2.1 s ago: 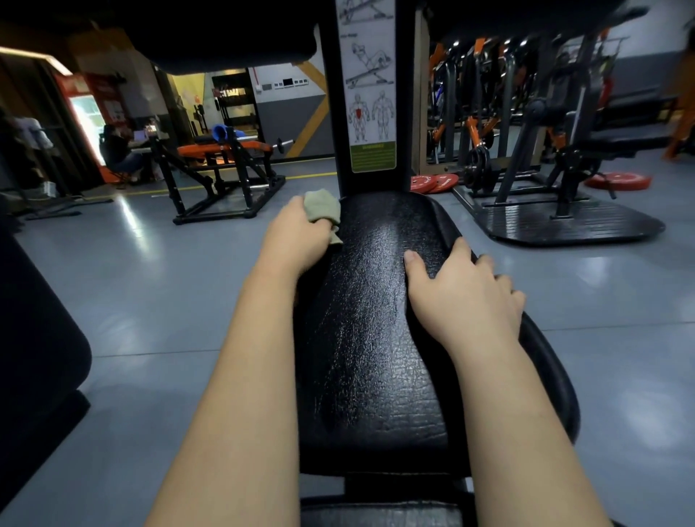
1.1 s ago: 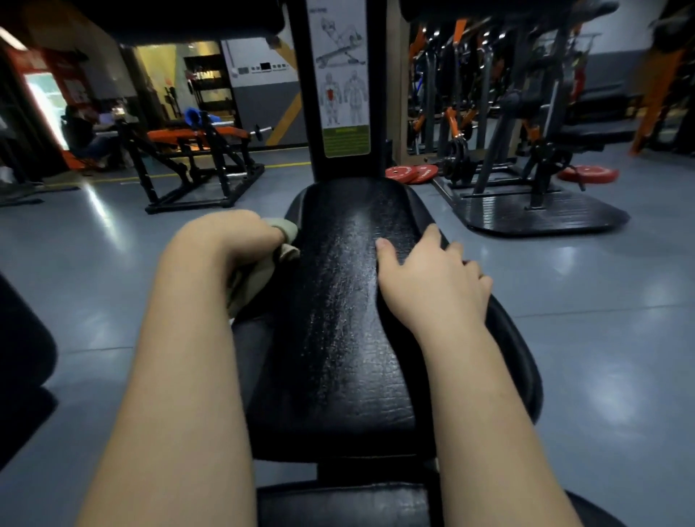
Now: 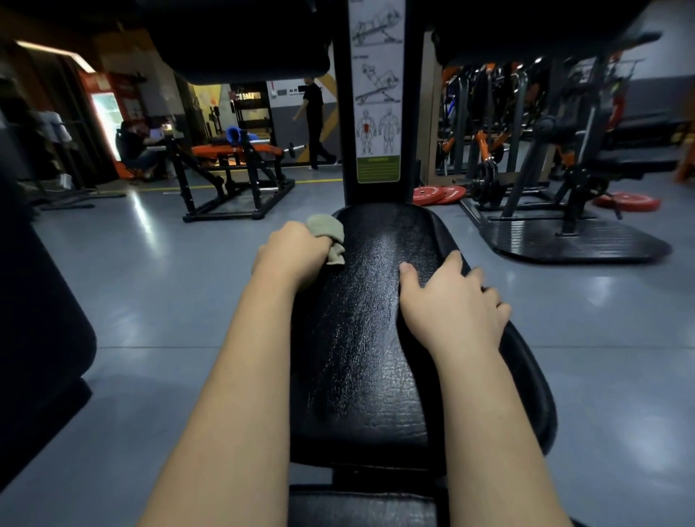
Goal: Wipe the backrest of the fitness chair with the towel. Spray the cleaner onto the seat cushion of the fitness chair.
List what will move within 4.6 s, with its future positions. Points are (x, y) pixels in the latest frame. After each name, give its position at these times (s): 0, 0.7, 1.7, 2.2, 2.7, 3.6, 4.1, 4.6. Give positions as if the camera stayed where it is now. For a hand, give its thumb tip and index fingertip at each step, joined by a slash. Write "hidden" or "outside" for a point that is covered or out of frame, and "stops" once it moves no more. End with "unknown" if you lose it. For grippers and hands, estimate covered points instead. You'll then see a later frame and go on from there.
green towel: (326, 235) (269, 339) (319, 261) (281, 345) (260, 458) outside outside outside
left hand: (327, 237)/(319, 250) (262, 340)/(253, 364) (312, 270)/(301, 270) (284, 376)/(253, 354) outside/(239, 461) outside outside outside
right hand: (410, 262)/(461, 251) (409, 262)/(463, 254) (408, 270)/(460, 263) (394, 287)/(451, 257) (417, 523)/(444, 411) outside outside outside

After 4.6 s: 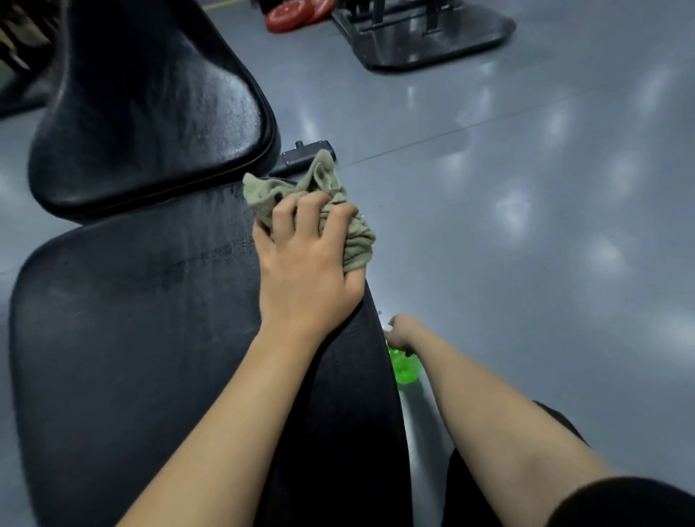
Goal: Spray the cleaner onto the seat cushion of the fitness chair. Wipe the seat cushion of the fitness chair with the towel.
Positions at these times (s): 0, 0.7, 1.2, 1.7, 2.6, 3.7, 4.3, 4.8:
green towel: (312, 211) (245, 301) (59, 400) outside (194, 346) (203, 342) (209, 339) (163, 374)
green spray bottle: (403, 362) (374, 416) (278, 463) (324, 495) (432, 355) (415, 360) hidden hidden
left hand: (350, 256)/(345, 214) (245, 347)/(261, 291) (82, 422)/(59, 377) (10, 411)/outside (222, 394)/(225, 344) (237, 377)/(234, 324) (246, 376)/(240, 324) (201, 396)/(161, 361)
right hand: (386, 331)/(385, 335) (371, 257)/(375, 300) (206, 370)/(215, 337) (230, 347)/(273, 388) (443, 234)/(412, 242) (410, 341)/(411, 343) (395, 350)/(406, 334) (334, 299)/(335, 218)

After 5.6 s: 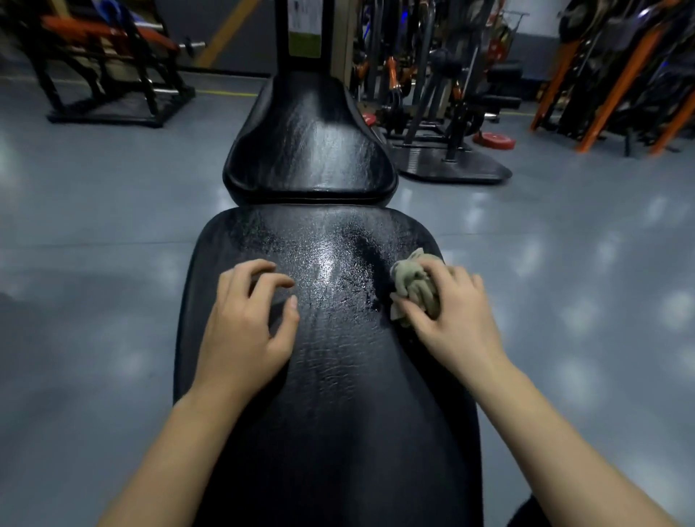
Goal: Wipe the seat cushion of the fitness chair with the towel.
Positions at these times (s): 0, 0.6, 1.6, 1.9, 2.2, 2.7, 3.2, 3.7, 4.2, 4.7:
green towel: (414, 286) (431, 279) (363, 297) (411, 264) (405, 278) (418, 253) (386, 281) (387, 300) (412, 287) (443, 268)
right hand: (396, 300)/(413, 272) (418, 275)/(446, 261) (360, 329)/(375, 289) (406, 293)/(414, 259) (396, 294)/(408, 266) (411, 258)/(423, 242) (380, 291)/(396, 268) (376, 304)/(391, 288) (401, 287)/(412, 275) (442, 255)/(448, 266)

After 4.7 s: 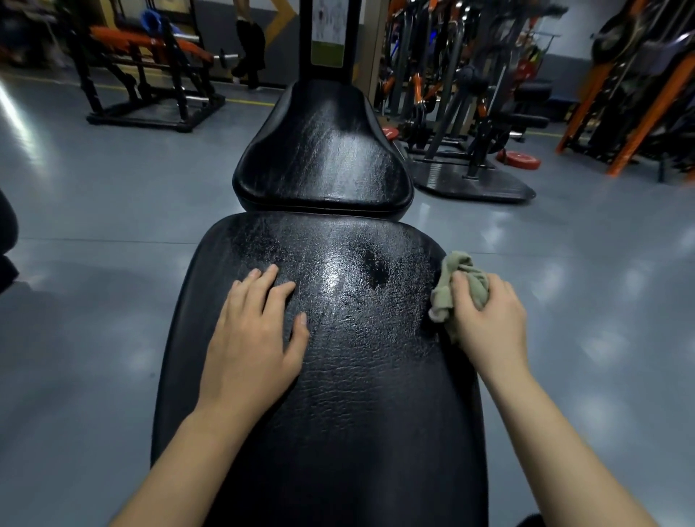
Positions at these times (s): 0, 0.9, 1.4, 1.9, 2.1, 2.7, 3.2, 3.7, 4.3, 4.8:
green towel: (456, 290) (423, 307) (426, 316) (424, 260) (423, 265) (418, 249) (413, 274) (408, 263) (402, 247) (403, 254)
left hand: (299, 317)/(283, 288) (300, 317)/(285, 289) (302, 318)/(286, 288) (291, 302)/(279, 272) (271, 285)/(253, 256) (278, 301)/(255, 265) (282, 303)/(258, 266) (279, 304)/(255, 266) (277, 303)/(256, 267) (271, 305)/(258, 266)
right hand: (456, 277)/(462, 289) (405, 318)/(416, 290) (409, 323)/(409, 298) (424, 259)/(424, 243) (423, 263)/(430, 255) (413, 243)/(419, 236) (400, 264)/(409, 260) (394, 253)/(401, 250) (395, 243)/(399, 237) (392, 263)/(388, 234)

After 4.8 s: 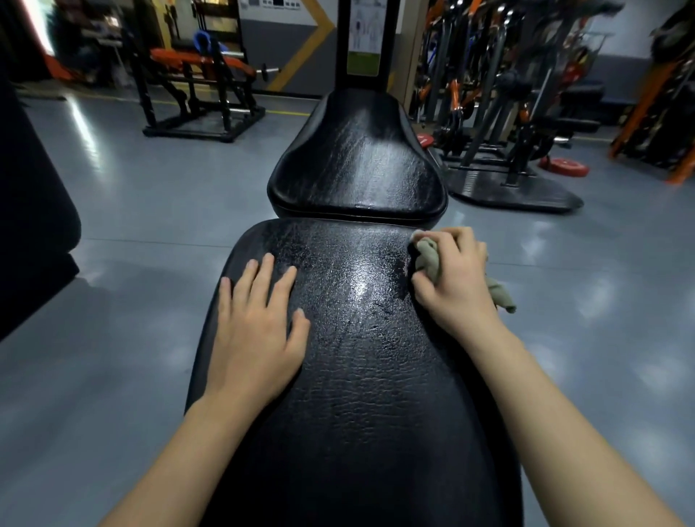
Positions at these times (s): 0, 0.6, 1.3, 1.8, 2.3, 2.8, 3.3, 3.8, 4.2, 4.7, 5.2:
green towel: (434, 264) (435, 282) (432, 309) (431, 270) (434, 275) (437, 337) (426, 281) (462, 312) (436, 327) (432, 278) (418, 323)
right hand: (422, 273)/(419, 243) (414, 300)/(419, 293) (412, 318)/(415, 308) (416, 267)/(413, 252) (412, 266)/(405, 253) (408, 338)/(414, 330) (406, 272)/(410, 259) (449, 314)/(445, 292) (409, 322)/(416, 298) (401, 257)/(408, 246) (395, 324)/(397, 298)

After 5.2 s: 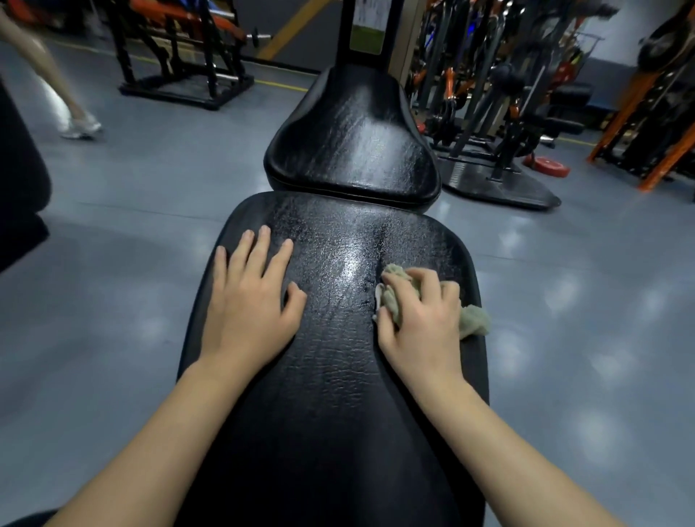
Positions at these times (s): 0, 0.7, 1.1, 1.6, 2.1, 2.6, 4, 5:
green towel: (407, 301) (390, 253) (396, 228) (384, 282) (389, 240) (371, 297) (369, 224) (394, 266)
left hand: (290, 284)/(279, 242) (290, 285)/(279, 244) (291, 284)/(280, 243) (291, 283)/(280, 244) (269, 272)/(269, 245) (249, 253)/(214, 228) (249, 254)/(214, 228) (251, 258)/(214, 230)
right hand: (386, 301)/(388, 276) (374, 249)/(394, 218) (366, 218)/(379, 207) (360, 287)/(370, 255) (370, 232)/(387, 220) (346, 294)/(363, 280) (344, 215)/(357, 201) (368, 263)/(400, 225)

